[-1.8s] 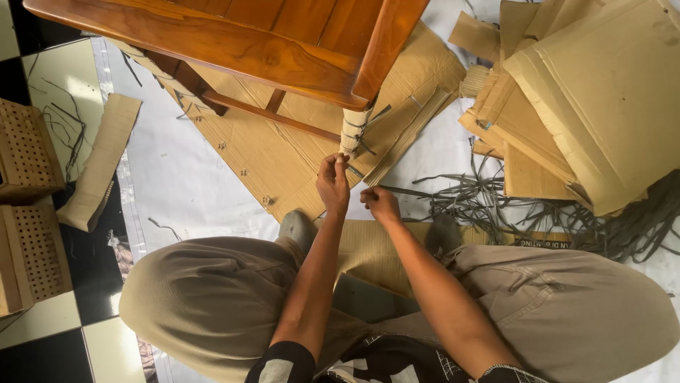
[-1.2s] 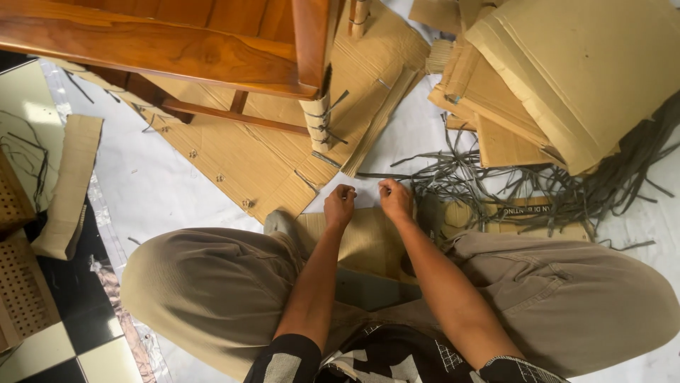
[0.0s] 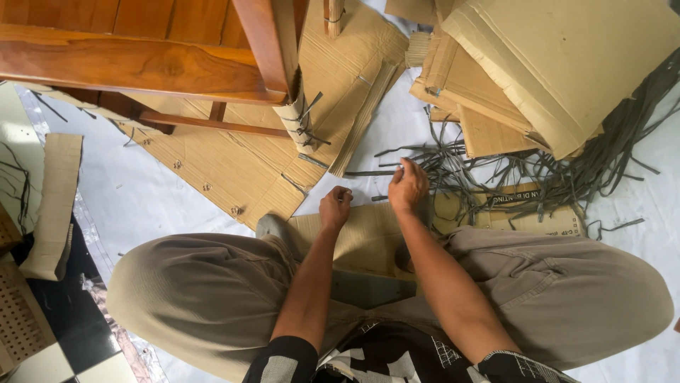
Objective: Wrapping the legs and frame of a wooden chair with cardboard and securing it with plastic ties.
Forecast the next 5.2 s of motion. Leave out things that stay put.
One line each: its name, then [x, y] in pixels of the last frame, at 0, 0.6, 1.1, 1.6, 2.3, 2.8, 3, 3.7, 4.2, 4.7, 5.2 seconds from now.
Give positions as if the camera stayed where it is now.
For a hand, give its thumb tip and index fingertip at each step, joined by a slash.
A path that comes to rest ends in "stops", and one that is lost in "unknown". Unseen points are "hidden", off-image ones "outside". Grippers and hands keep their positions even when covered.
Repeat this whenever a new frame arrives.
black plastic tie: [402, 167] [346, 186] [342, 192] [339, 185] [370, 154] [320, 140] [312, 151] [312, 162] [314, 170] stops
left hand: [348, 194]/[349, 195] [345, 186]/[343, 185] [340, 187]/[338, 187] [341, 185]/[338, 186] [294, 165]/[290, 163] [300, 168]/[290, 136] [303, 157]/[293, 130] [291, 160]/[290, 158] [310, 164]/[310, 165] [317, 168]/[316, 169] [316, 175]/[316, 170]
right hand: [399, 168]/[399, 159] [352, 193]/[347, 187] [348, 201]/[347, 198] [342, 194]/[340, 190] [368, 156]/[371, 155] [327, 137]/[325, 132] [325, 147]/[325, 143] [326, 158]/[328, 157] [321, 175]/[321, 173] [321, 183]/[318, 177] [323, 176]/[319, 169]

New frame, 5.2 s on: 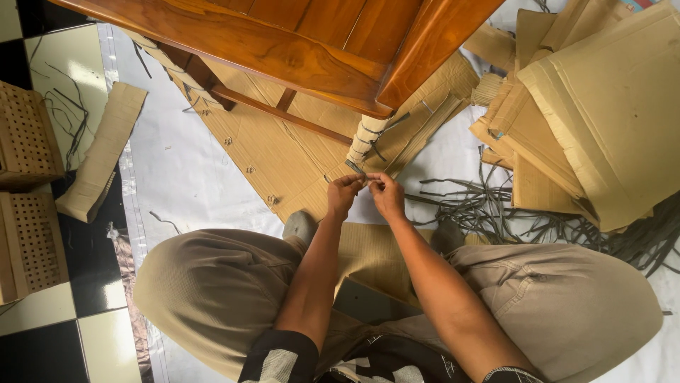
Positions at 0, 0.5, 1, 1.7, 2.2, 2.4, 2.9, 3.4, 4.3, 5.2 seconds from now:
black plastic tie: [363, 178] [361, 173] [361, 168] [357, 168] [362, 160] [361, 158] [365, 161] [359, 161] stops
left hand: [363, 182]/[362, 177] [361, 179]/[359, 180] [354, 164]/[360, 167] [357, 177]/[357, 170] [346, 164]/[346, 163] [345, 165]/[344, 165] [355, 175]/[357, 168] [362, 174]/[363, 173] [354, 155]/[359, 164] [357, 163]/[356, 163]
right hand: [370, 184]/[367, 176] [373, 180]/[361, 172] [365, 174]/[364, 172] [362, 178]/[358, 173] [380, 161]/[382, 160] [379, 158]/[382, 158] [382, 163]/[379, 159] [366, 167]/[361, 158] stops

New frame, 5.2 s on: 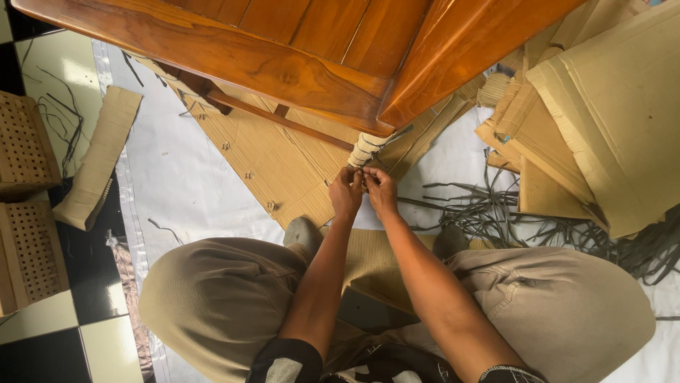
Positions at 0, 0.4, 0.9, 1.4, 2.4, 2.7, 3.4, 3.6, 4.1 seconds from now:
right hand: [365, 176]/[362, 170] [365, 175]/[363, 169] [362, 176]/[362, 169] [374, 171]/[376, 170] [367, 186]/[367, 184] [366, 185]/[364, 185] [361, 188]/[362, 189] [367, 201]/[369, 200] [375, 214]/[375, 213]

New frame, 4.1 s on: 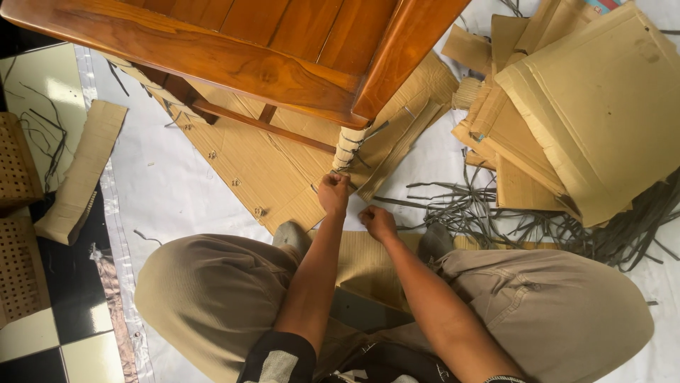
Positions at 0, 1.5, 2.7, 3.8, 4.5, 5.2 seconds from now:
wooden chair: [271, 53] [219, 57] [228, 21] [224, 21] [232, 22] [240, 13]
narrow folded cardboard strip: [401, 149] [401, 149] [401, 149] [401, 149] [401, 149] [403, 120]
black plastic tie: [348, 185] [358, 137] stops
large flat cardboard sheet: [292, 151] [292, 151] [283, 136] [291, 144] stops
left hand: [348, 176]/[342, 180] [61, 55]/[10, 71] [45, 57]/[48, 49] [69, 102]/[84, 105] [68, 119]/[86, 112] [335, 172]/[336, 165]
right hand: [362, 217]/[361, 216] [284, 108]/[335, 69] [367, 26]/outside [362, 1]/outside outside [390, 163]/[394, 156]

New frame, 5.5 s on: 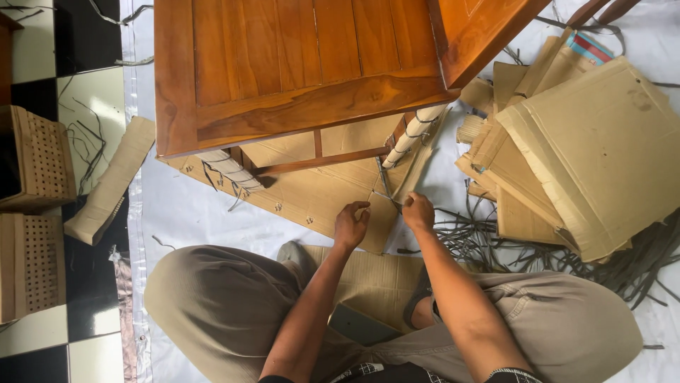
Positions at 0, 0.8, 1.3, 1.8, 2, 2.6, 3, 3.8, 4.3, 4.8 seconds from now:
narrow folded cardboard strip: [419, 165] [355, 188] [321, 183] [313, 161] [320, 159] [321, 156] [329, 157] stops
black plastic tie: hidden hidden hidden hidden hidden hidden hidden hidden [477, 243] [458, 227]
left hand: [367, 211]/[369, 205] [308, 196]/[311, 190] [265, 191]/[272, 194] [302, 179]/[291, 157] [299, 175]/[294, 153] [302, 166]/[298, 148] [340, 196]/[336, 169] [402, 227]/[406, 226] [404, 230]/[409, 228] [411, 226]/[415, 225]
right hand: [409, 200]/[407, 195] [371, 200]/[366, 182] [368, 188]/[364, 180] [347, 162]/[337, 147] [350, 156]/[341, 143] [354, 170]/[352, 141] [378, 213]/[378, 199] [438, 240]/[433, 239] [474, 254]/[475, 245] [456, 228]/[465, 226]

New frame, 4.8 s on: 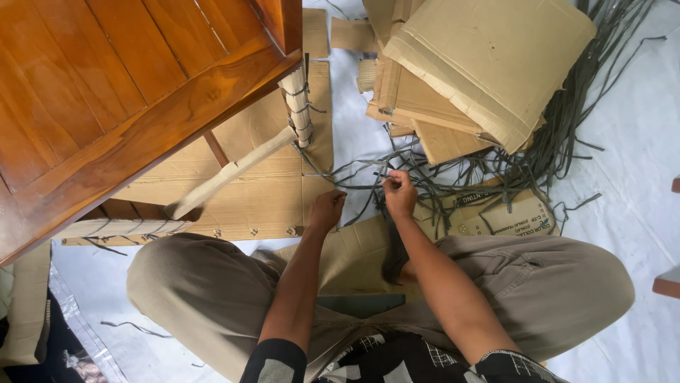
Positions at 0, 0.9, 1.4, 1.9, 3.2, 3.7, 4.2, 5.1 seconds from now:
black plastic tie: [385, 179] [382, 184] [372, 189] [342, 186] [337, 188] [337, 188] [337, 189] [339, 194]
left hand: [341, 199]/[345, 196] [359, 221]/[362, 206] [363, 210]/[366, 205] [334, 188]/[340, 180] [337, 184]/[335, 183] [335, 188]/[333, 189] [336, 188]/[335, 190] [338, 196]/[337, 197]
right hand: [383, 180]/[390, 175] [392, 187]/[392, 181] [369, 184]/[381, 179] [338, 193]/[342, 185] [338, 200]/[338, 198] [340, 194]/[341, 196] stops

